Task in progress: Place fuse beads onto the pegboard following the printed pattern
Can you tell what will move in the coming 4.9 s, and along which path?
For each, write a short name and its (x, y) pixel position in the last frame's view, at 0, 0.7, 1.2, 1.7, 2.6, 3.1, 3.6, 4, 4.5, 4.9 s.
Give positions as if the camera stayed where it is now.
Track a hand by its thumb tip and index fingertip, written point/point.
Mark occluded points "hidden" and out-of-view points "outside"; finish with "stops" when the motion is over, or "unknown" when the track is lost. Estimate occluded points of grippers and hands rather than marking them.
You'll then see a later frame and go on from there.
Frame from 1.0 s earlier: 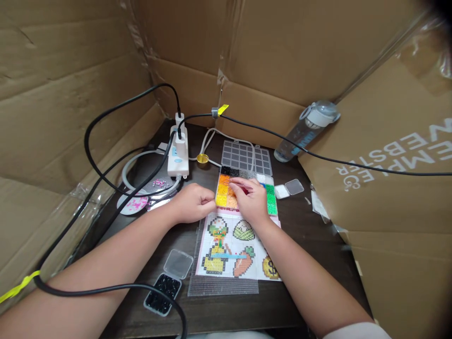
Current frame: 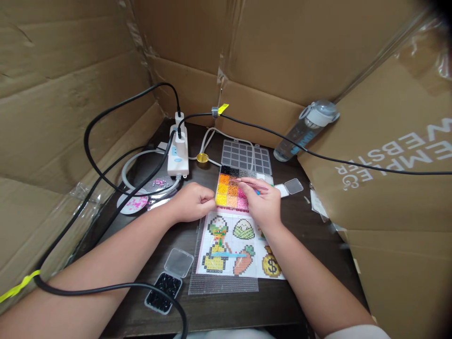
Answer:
pink tweezers: (253, 186) (263, 233) (264, 229) (263, 229) (262, 228) (262, 228) (245, 223) (244, 226) stops
right hand: (241, 183)/(238, 180) (250, 235)/(245, 231) (252, 231)/(249, 228) (250, 231)/(247, 228) (250, 230)/(246, 227) (249, 231)/(246, 229) (236, 224)/(233, 224) (233, 228)/(229, 226) stops

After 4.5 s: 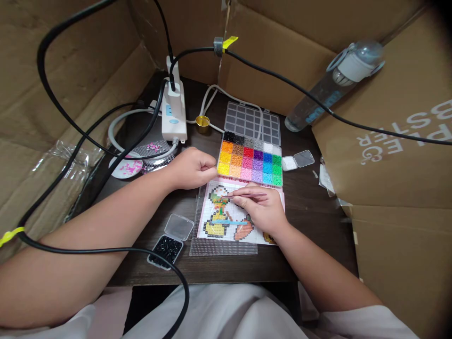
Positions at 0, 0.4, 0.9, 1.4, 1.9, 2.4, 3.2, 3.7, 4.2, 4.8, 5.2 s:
pink tweezers: (242, 196) (243, 195) (243, 195) (243, 195) (271, 155) (247, 148) (246, 150) (247, 151) (247, 150) (271, 162) (245, 190)
right hand: (233, 197)/(229, 195) (234, 198)/(229, 195) (233, 197)/(229, 195) (234, 197)/(230, 195) (257, 156)/(254, 154) (238, 146)/(236, 145) (238, 149)/(235, 147) (238, 148)/(235, 149) (239, 148)/(236, 147) (257, 162)/(251, 163) (236, 191)/(233, 190)

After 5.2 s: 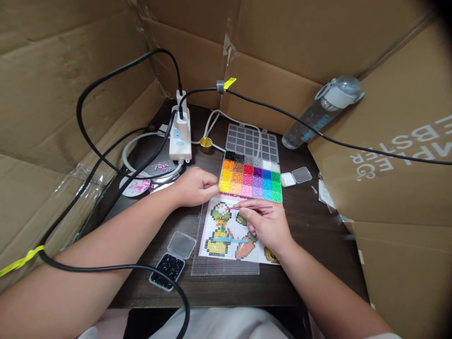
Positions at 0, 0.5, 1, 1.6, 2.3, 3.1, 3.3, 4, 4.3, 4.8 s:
pink tweezers: (246, 208) (243, 211) (252, 208) (300, 183) (293, 184) (290, 184) (290, 185) (286, 184) (275, 174) (248, 170)
right hand: (238, 209)/(235, 208) (234, 214)/(231, 212) (240, 209)/(237, 207) (297, 179)/(296, 178) (289, 181)/(288, 178) (285, 180)/(284, 179) (284, 180)/(282, 180) (278, 181)/(277, 180) (265, 172)/(266, 170) (238, 168)/(236, 166)

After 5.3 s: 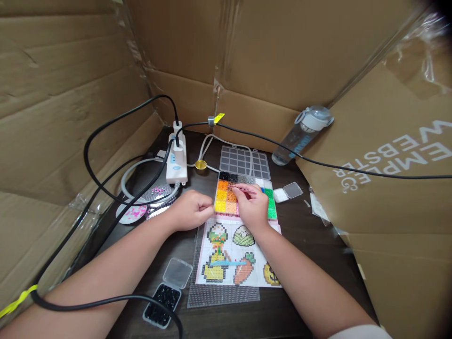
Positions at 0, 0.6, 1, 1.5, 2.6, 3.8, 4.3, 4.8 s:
pink tweezers: (243, 189) (243, 189) (243, 189) (243, 190) (246, 232) (259, 195) (240, 189) (240, 188)
right hand: (235, 188)/(233, 186) (235, 189)/(233, 186) (234, 188)/(232, 188) (235, 189)/(233, 188) (235, 233)/(231, 231) (248, 197)/(246, 195) (231, 187)/(230, 185) (231, 186)/(230, 185)

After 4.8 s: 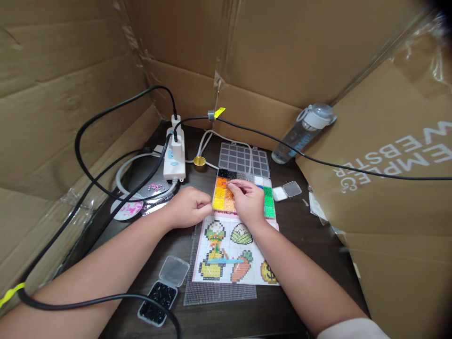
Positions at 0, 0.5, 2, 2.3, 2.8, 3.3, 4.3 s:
pink tweezers: (239, 186) (239, 186) (239, 185) (243, 184) (260, 206) (248, 226) (246, 230)
right hand: (230, 183)/(229, 183) (230, 183)/(230, 182) (231, 182)/(230, 182) (233, 180)/(234, 181) (253, 205)/(251, 206) (239, 227)/(239, 227) (232, 232)/(230, 231)

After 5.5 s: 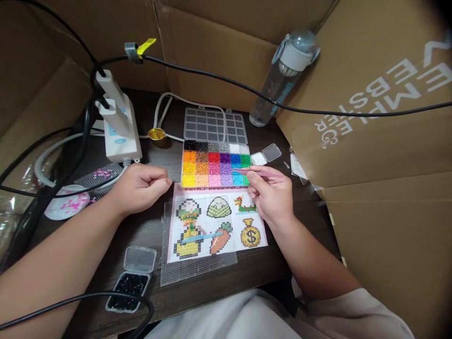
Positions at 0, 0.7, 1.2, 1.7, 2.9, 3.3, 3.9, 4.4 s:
left hand: (170, 180)/(149, 189) (172, 182)/(148, 190) (174, 180)/(149, 190) (175, 182)/(146, 188) (162, 183)/(145, 185) (163, 183)/(146, 185) (168, 180)/(147, 187) (166, 180)/(148, 187)

